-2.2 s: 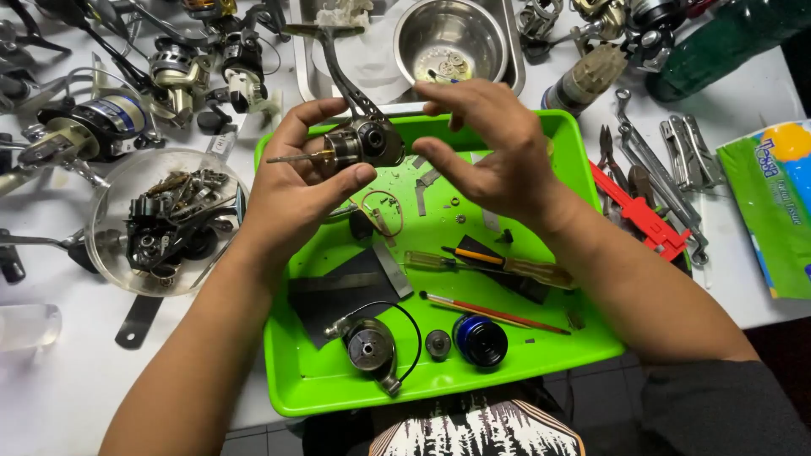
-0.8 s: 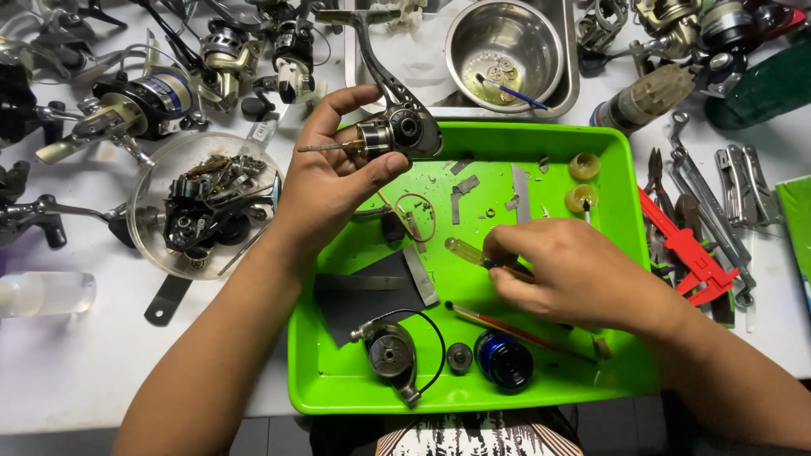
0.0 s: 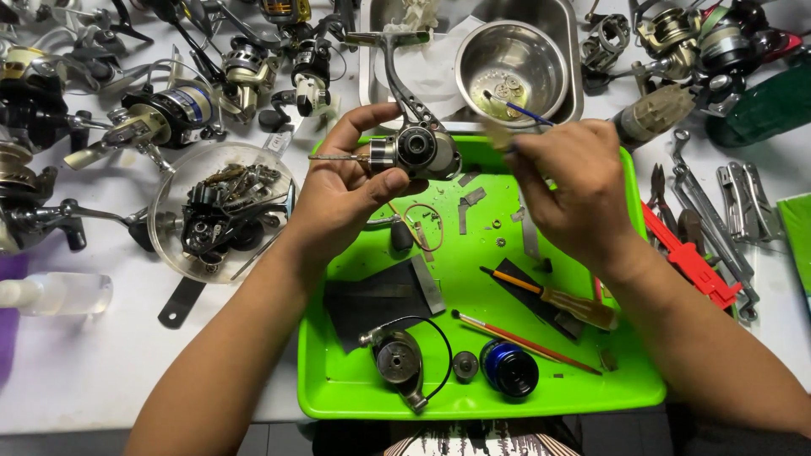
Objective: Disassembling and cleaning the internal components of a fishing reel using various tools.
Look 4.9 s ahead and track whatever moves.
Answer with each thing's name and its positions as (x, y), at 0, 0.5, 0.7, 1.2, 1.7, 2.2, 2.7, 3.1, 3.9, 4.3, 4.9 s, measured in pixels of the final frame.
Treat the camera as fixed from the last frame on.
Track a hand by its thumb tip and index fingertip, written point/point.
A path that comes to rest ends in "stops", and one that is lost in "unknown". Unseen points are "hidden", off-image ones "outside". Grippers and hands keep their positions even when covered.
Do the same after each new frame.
dark metal spinning reel body with shaft: (416, 148) (416, 148) (414, 149) (401, 136) (403, 137) (405, 134) (424, 134) (458, 114) (453, 147) stops
long screwdriver with clear amber handle: (512, 147) (585, 158) (513, 191) (521, 200) (487, 180) (613, 147) (778, 99) outside (668, 186) (661, 193) (636, 236)
left hand: (406, 181)/(397, 113) (408, 176)/(398, 118) (405, 165)/(395, 136) (391, 149)/(375, 129) (391, 150)/(375, 130) (397, 147)/(384, 121) (429, 176)/(413, 119) (472, 149)/(450, 99) (476, 172)/(454, 131) (476, 176)/(453, 129) (473, 180)/(454, 130)
right hand: (511, 155)/(513, 151) (580, 166)/(565, 153) (525, 191)/(511, 173) (514, 204)/(504, 196) (493, 196)/(483, 185) (571, 180)/(548, 180) (619, 127)/(651, 122) (628, 137)/(672, 122) (548, 178)/(572, 172) (541, 175)/(563, 176) (528, 190)/(551, 201)

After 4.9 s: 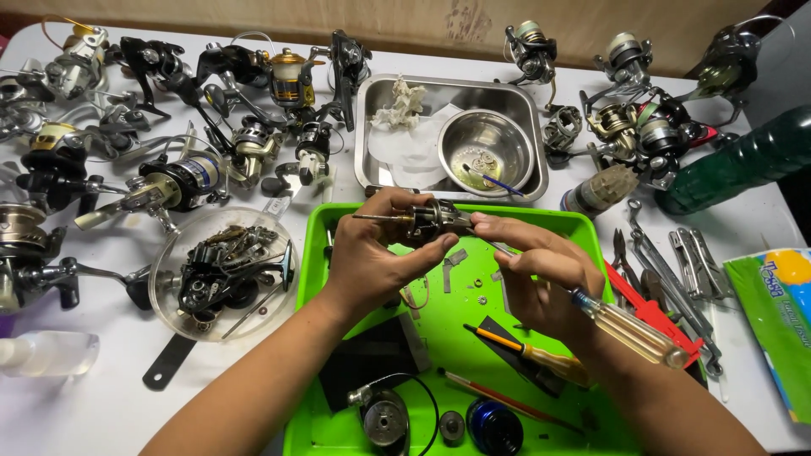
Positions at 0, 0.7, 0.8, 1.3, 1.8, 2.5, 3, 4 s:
dark metal spinning reel body with shaft: (432, 220) (434, 221) (434, 222) (433, 221) (433, 221) (434, 215) (438, 215) (433, 199)
long screwdriver with clear amber handle: (578, 298) (560, 329) (570, 321) (582, 295) (581, 301) (569, 315) (657, 239) (643, 207)
left hand: (449, 246)/(432, 204) (447, 248)/(431, 206) (450, 250)/(434, 207) (448, 247)/(430, 206) (450, 250)/(432, 210) (450, 243)/(431, 198) (447, 246)/(429, 193) (433, 226)/(420, 178)
right hand: (495, 256)/(514, 267) (491, 267)/(498, 281) (495, 262)/(505, 273) (495, 254)/(511, 260) (496, 253)/(512, 262) (489, 259)/(500, 273) (567, 225)/(586, 235) (569, 199)/(571, 189)

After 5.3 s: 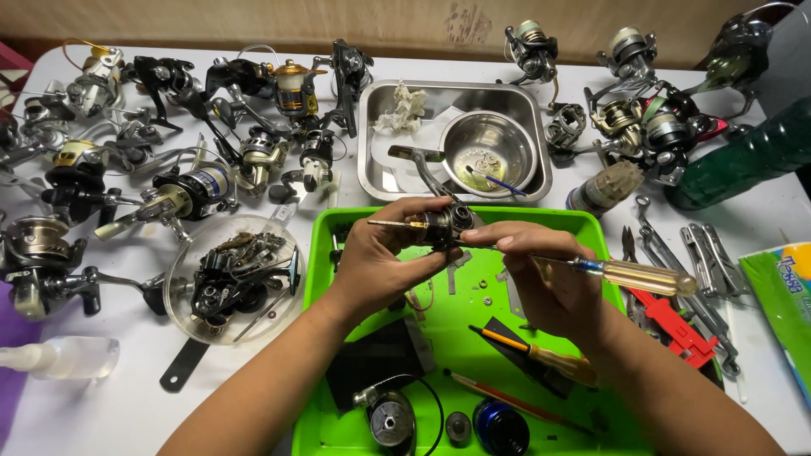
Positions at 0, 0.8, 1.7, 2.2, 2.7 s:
long screwdriver with clear amber handle: (582, 265) (544, 332) (614, 221) (599, 218) (576, 220)
left hand: (458, 260)/(449, 203) (455, 260)/(447, 206) (439, 246)/(429, 185) (427, 233)/(418, 183) (431, 238)/(416, 181)
right hand: (509, 254)/(500, 246) (485, 284)/(468, 295) (552, 220)/(543, 202) (537, 219)/(529, 207) (531, 221)/(516, 222)

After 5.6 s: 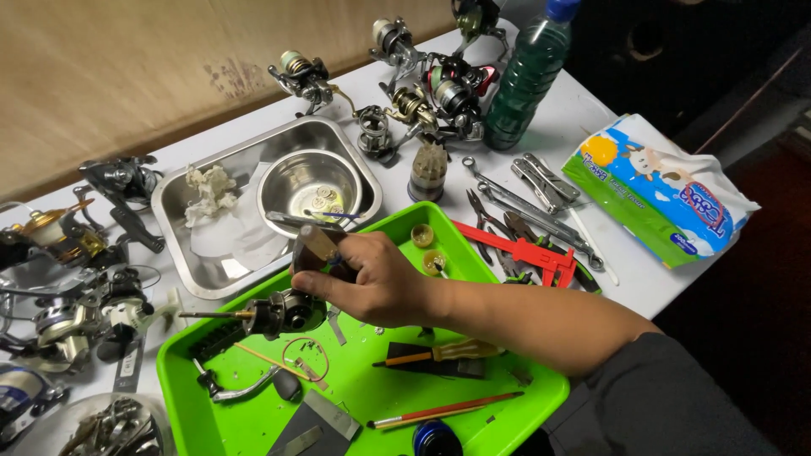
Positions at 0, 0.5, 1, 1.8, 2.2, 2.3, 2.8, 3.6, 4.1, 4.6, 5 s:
dark metal spinning reel body with shaft: (294, 310) (287, 325) (289, 321) (339, 252) (349, 263) (350, 264) (351, 273) (346, 270) (346, 269) (345, 263) (338, 243)
long screwdriver with clear amber handle: (332, 257) (332, 271) (331, 249) (466, 196) (460, 211) (461, 210) (453, 200) (455, 206) (455, 210) (464, 204) (471, 205)
right hand: (301, 276)/(326, 288) (294, 296)/(300, 295) (300, 258)/(336, 281) (385, 230)/(399, 214) (385, 241)/(401, 230) (387, 242)/(402, 232) (386, 246)/(406, 243) (385, 244)/(406, 235) (382, 248)/(399, 238) (390, 240)/(410, 229) (394, 234)/(414, 221)

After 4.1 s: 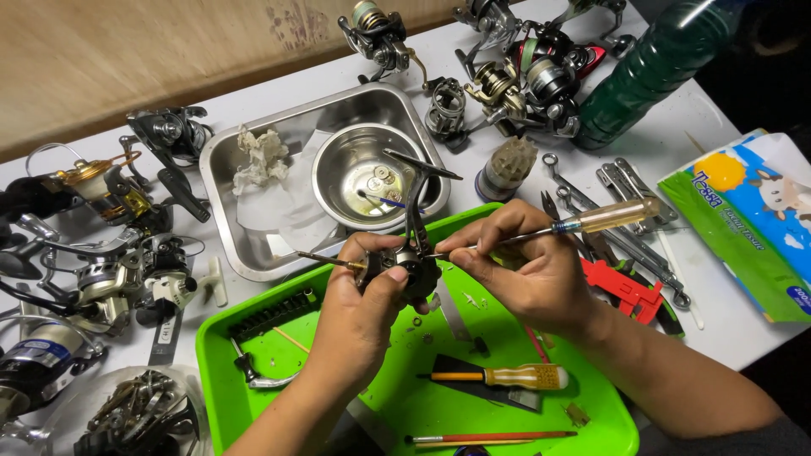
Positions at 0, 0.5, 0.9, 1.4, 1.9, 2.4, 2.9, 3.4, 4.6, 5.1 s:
dark metal spinning reel body with shaft: (408, 269) (409, 263) (404, 239) (403, 235) (402, 235) (401, 241) (402, 244) (402, 243) (404, 232) (327, 220)
long screwdriver with clear amber handle: (559, 228) (575, 225) (583, 227) (571, 276) (568, 297) (555, 337) (548, 353) (550, 346) (580, 311) (495, 335)
left hand: (400, 272)/(399, 249) (395, 267)/(397, 244) (384, 257)/(389, 219) (385, 244)/(387, 212) (390, 246)/(387, 214) (399, 250)/(387, 227) (406, 254)/(387, 235) (405, 255)/(385, 236) (408, 257)/(384, 211) (322, 257)/(302, 195)
right hand: (459, 257)/(483, 250) (473, 250)/(500, 242) (477, 244)/(506, 233) (461, 269)/(480, 269) (457, 276)/(481, 281) (455, 287)/(470, 294) (460, 290)/(475, 301) (461, 288)/(477, 300) (466, 274)/(489, 277) (497, 299)/(456, 287)

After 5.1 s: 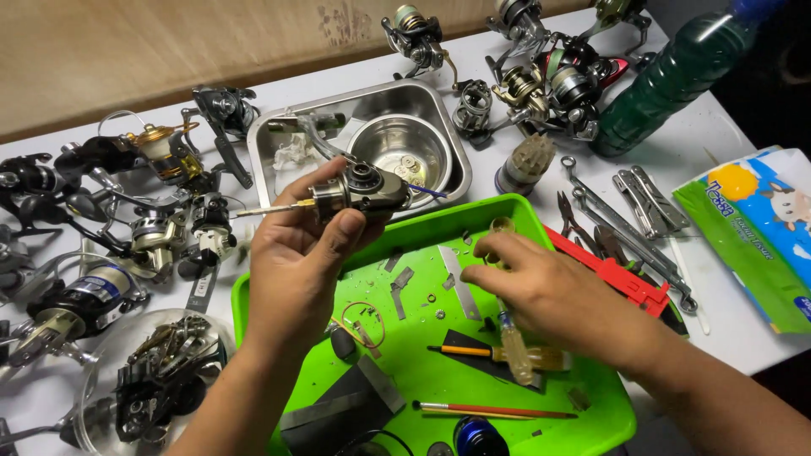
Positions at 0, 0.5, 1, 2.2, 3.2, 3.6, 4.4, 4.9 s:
dark metal spinning reel body with shaft: (364, 187) (387, 256) (380, 301) (379, 308) (396, 319) (392, 317) (384, 302) (376, 294)
long screwdriver with clear amber handle: (504, 318) (445, 381) stops
left hand: (357, 218)/(343, 166) (386, 293)/(377, 226) (394, 343)/(364, 292) (390, 348)/(372, 298) (390, 351)/(378, 321) (391, 349)/(390, 302) (387, 341)/(375, 283) (383, 331)/(366, 286)
right hand: (509, 286)/(471, 270) (464, 334)/(441, 322) (398, 331)/(357, 279) (402, 325)/(376, 287) (406, 339)/(383, 304) (403, 338)/(380, 305) (402, 324)/(382, 284) (402, 318)/(381, 274)

